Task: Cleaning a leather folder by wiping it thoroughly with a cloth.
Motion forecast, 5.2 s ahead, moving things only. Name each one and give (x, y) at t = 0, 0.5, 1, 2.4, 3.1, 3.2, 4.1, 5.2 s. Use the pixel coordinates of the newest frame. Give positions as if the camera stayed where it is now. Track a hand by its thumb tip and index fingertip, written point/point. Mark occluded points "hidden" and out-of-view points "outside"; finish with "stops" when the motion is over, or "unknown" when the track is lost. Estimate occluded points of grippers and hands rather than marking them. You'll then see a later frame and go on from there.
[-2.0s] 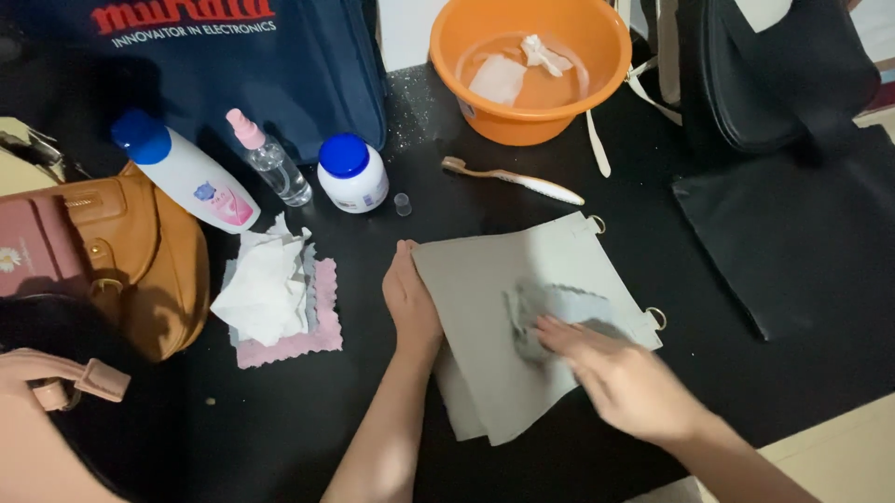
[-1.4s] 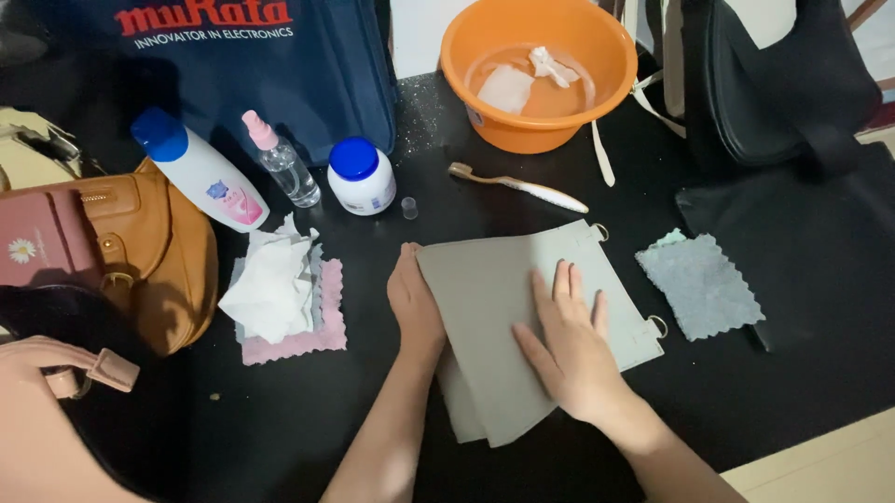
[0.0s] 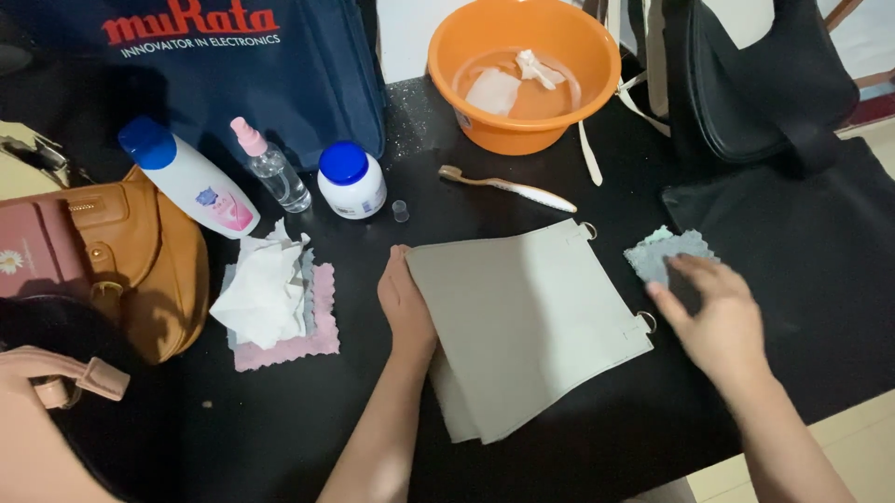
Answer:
gray and green cleaning cloth: (674, 265) (587, 253) (508, 293) (642, 298) (468, 268) (501, 254) (474, 403) (460, 356)
left hand: (395, 255)/(429, 269) (398, 258)/(422, 249) (399, 253)/(433, 263) (393, 253)/(413, 285) (395, 256)/(432, 267) (390, 254)/(432, 269) (397, 253)/(424, 279) (405, 249)/(412, 281)
right hand: (648, 287)/(669, 265) (535, 271)/(546, 231) (520, 314)/(492, 297) (648, 287)/(649, 308) (472, 291)/(453, 269) (504, 269)/(488, 246) (492, 424)/(479, 460) (485, 379)/(429, 375)

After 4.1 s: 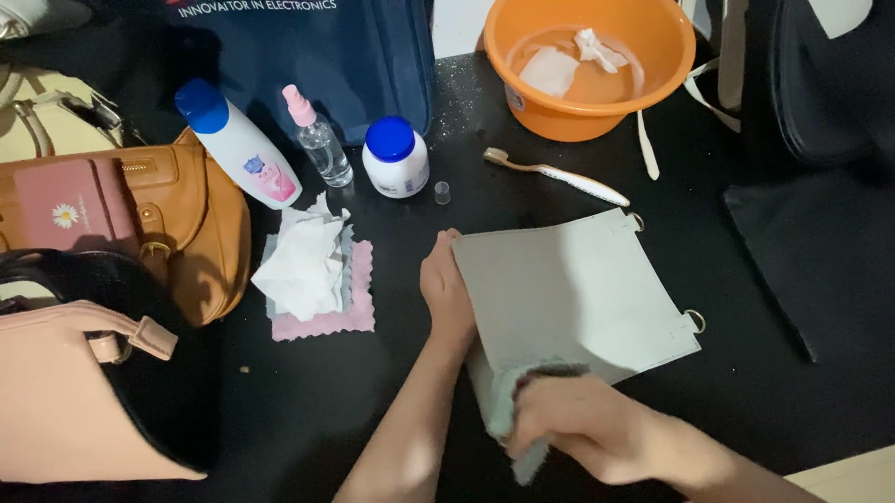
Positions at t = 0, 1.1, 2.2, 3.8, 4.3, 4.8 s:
light gray leather folder with flap: (566, 314) (568, 314) (561, 316) (679, 279) (546, 291) (625, 399)
gray and green cleaning cloth: (529, 405) (509, 354) (640, 337) (838, 350) (798, 452) outside
left hand: (441, 238)/(466, 267) (448, 234)/(452, 267) (443, 233)/(456, 274) (510, 359)/(505, 323) (527, 415)/(528, 385) (631, 457)/(605, 415)
right hand: (538, 426)/(519, 461) (527, 376)/(470, 367) (631, 373)/(594, 341) (883, 361)/(862, 347) (792, 391)/(700, 321) unknown

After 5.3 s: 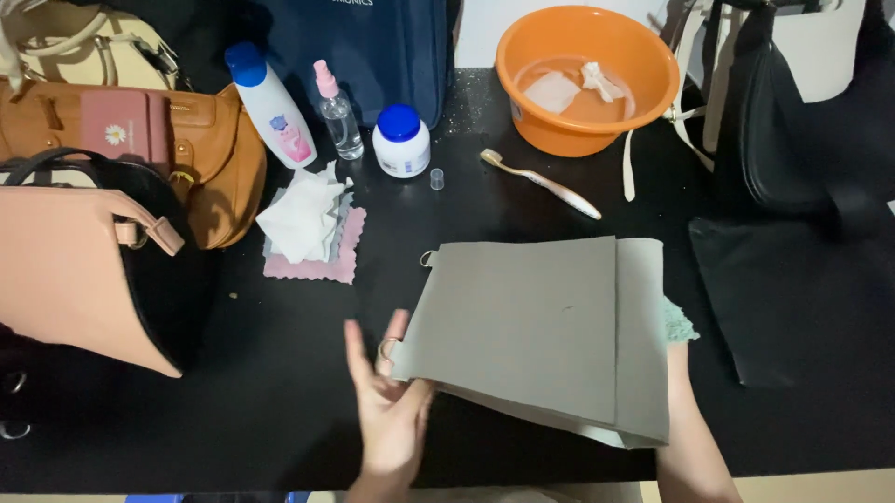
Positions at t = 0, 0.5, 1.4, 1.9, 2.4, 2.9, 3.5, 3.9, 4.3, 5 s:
light gray leather folder with flap: (538, 333) (533, 332) (519, 309) (488, 318) (488, 318) (484, 313) (482, 314) (490, 317) (486, 316) (492, 311)
gray and green cleaning cloth: (678, 323) (676, 312) (620, 333) (670, 291) (558, 262) (568, 247) (629, 285) (464, 235) (558, 275) (535, 252)
left hand: (435, 377)/(359, 322) (460, 388)/(472, 353) (409, 324)/(417, 348) (314, 394)/(259, 381) (505, 397)/(521, 379) (601, 265)/(604, 231) (628, 301)/(643, 260) (438, 248)/(443, 295) (583, 273)/(565, 257) (551, 274)/(550, 249)
right hand: (624, 277)/(610, 254) (709, 290)/(689, 298) (642, 335)/(636, 332) (693, 268)/(702, 304) (564, 281)/(543, 261) (627, 207)/(607, 220) (639, 202)/(628, 228) (646, 200)/(629, 229) (648, 198)/(630, 240) (650, 202)/(634, 232)

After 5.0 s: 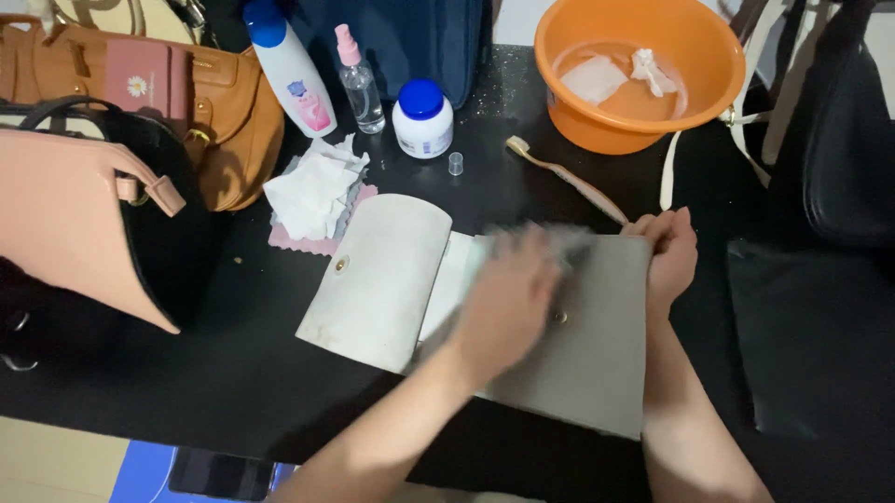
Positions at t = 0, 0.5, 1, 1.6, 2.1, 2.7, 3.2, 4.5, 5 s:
gray and green cleaning cloth: (538, 254) (508, 289) (496, 328) (502, 265) (486, 321) (578, 408) (548, 380) (479, 328) (472, 295)
left hand: (552, 281)/(556, 253) (467, 289)/(477, 295) (510, 362)/(525, 327) (527, 283)/(521, 251) (507, 362)/(509, 323) (573, 447)/(587, 396) (536, 419)/(548, 368) (487, 351)/(495, 328) (490, 331)/(482, 319)

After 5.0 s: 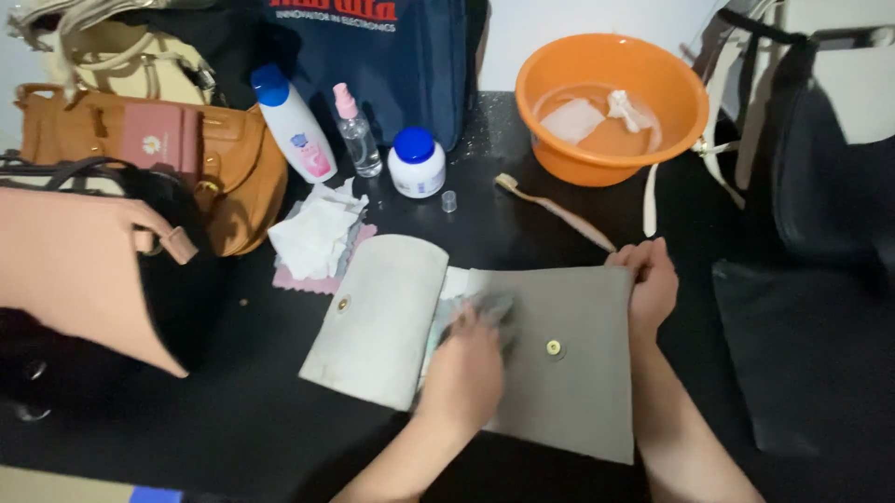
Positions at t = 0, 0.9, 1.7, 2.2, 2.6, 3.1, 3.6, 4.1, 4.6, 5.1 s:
gray and green cleaning cloth: (473, 321) (496, 283) (624, 336) (535, 285) (599, 420) (504, 331) (493, 343) (493, 343) (488, 326) (635, 311)
left hand: (492, 356)/(484, 345) (518, 311)/(515, 290) (617, 396)/(636, 378) (513, 296)/(514, 322) (608, 456)/(616, 455) (494, 309)/(485, 260) (634, 400)/(624, 342) (667, 429)/(641, 338) (530, 369)/(504, 317) (647, 367)/(650, 343)

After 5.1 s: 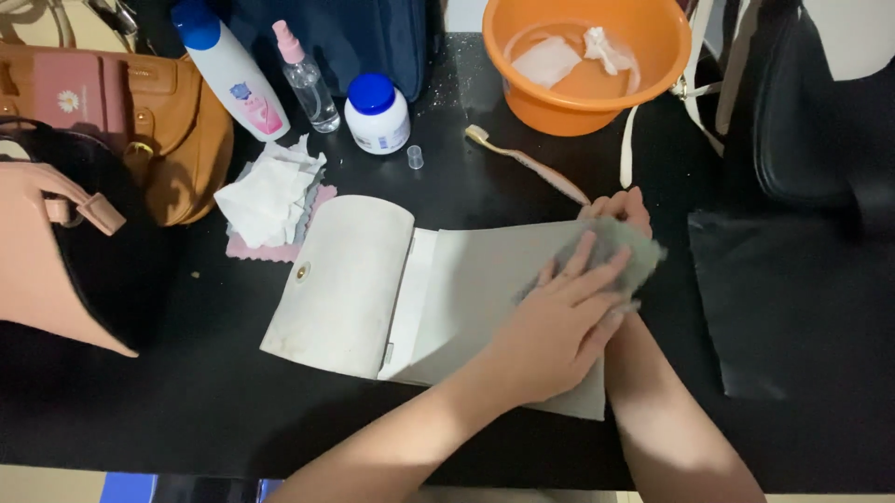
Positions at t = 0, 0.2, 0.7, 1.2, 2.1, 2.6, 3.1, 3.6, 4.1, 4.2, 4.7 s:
light gray leather folder with flap: (445, 302) (444, 301) (439, 307) (438, 309) (439, 315) (438, 315) (422, 317) stops
gray and green cleaning cloth: (601, 265) (592, 360) (451, 246) (433, 368) (531, 369) (524, 430) (485, 392) (457, 386) (435, 444) (423, 432) (458, 399)
left hand: (614, 324)/(618, 298) (622, 413)/(605, 414) (466, 290)/(468, 255) (429, 413)/(454, 366) (547, 425)/(554, 378) (493, 393)/(496, 367) (454, 371)/(471, 367) (403, 347)/(450, 336) (403, 350)/(447, 364) (407, 351)/(455, 372) (333, 338)/(327, 303)
right hand: (633, 189)/(608, 229) (631, 191)/(606, 230) (626, 189)/(609, 225) (631, 193)/(610, 233) (623, 193)/(599, 232) (614, 186)/(587, 201) (616, 428)/(603, 386) (483, 376)/(538, 299) (498, 427)/(479, 395) (453, 384)/(447, 351) (471, 380)/(472, 368)

